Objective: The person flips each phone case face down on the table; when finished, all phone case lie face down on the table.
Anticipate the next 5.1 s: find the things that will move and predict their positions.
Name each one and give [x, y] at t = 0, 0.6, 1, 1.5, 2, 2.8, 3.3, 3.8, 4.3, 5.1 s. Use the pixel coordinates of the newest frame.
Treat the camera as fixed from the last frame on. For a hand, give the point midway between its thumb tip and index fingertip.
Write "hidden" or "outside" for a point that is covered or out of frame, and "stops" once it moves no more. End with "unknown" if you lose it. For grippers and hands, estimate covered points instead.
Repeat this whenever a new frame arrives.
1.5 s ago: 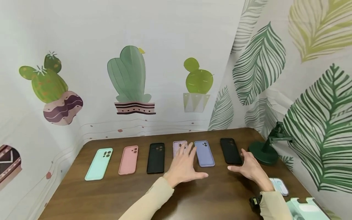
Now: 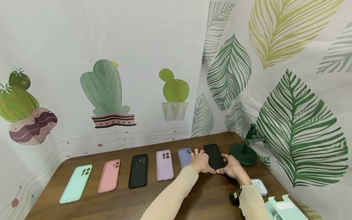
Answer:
left hand: [212, 168] [214, 167] [219, 159] [211, 151] [211, 161] [215, 169] [214, 165] [196, 161] [184, 167] [185, 173]
right hand: [221, 163] [223, 161] [220, 159] [219, 165] [220, 166] [222, 164] [225, 163] [209, 163] [196, 168] [194, 167]

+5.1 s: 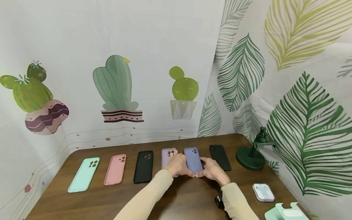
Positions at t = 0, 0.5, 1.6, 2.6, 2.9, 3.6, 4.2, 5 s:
left hand: [191, 172] [192, 172] [201, 163] [193, 159] [194, 165] [194, 171] [195, 171] [175, 168]
right hand: [199, 167] [200, 167] [204, 163] [199, 169] [200, 168] [202, 168] [202, 168] [184, 169]

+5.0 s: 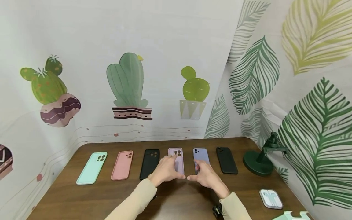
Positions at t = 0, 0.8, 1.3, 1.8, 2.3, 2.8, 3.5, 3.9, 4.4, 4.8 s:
left hand: [182, 167] [174, 174] [173, 175] [174, 175] [175, 176] [180, 169] [178, 166] [171, 160] [172, 174] [172, 176]
right hand: [191, 169] [180, 172] [178, 171] [178, 172] [179, 171] [181, 168] [179, 168] [179, 172] [179, 173] [181, 171]

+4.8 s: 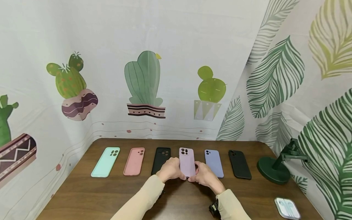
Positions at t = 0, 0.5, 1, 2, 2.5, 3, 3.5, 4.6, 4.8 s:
left hand: [184, 175] [184, 176] [185, 177] [159, 169] [156, 173] [157, 174] [157, 172] [164, 166] [163, 164]
right hand: [193, 172] [194, 171] [195, 171] [171, 173] [164, 175] [164, 171] stops

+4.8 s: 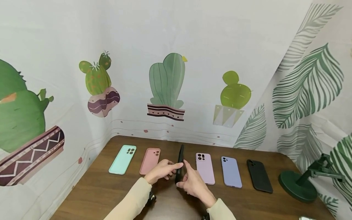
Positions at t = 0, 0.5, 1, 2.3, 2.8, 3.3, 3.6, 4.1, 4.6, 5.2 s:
left hand: [180, 167] [176, 160] [175, 160] [174, 174] [174, 175] [175, 177] [174, 176] [167, 176] [146, 172] [144, 168]
right hand: [181, 172] [180, 174] [180, 176] [184, 176] [184, 175] [184, 176] [184, 176] [182, 175] [159, 177] [150, 174]

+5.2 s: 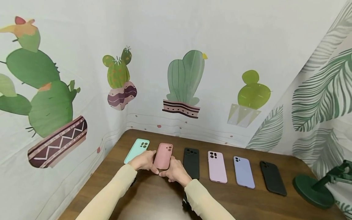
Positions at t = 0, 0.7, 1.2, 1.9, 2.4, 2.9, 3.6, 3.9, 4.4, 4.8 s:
left hand: [157, 162] [160, 165] [159, 166] [164, 165] [168, 166] [168, 166] [162, 160] [158, 157] [157, 158] [156, 161]

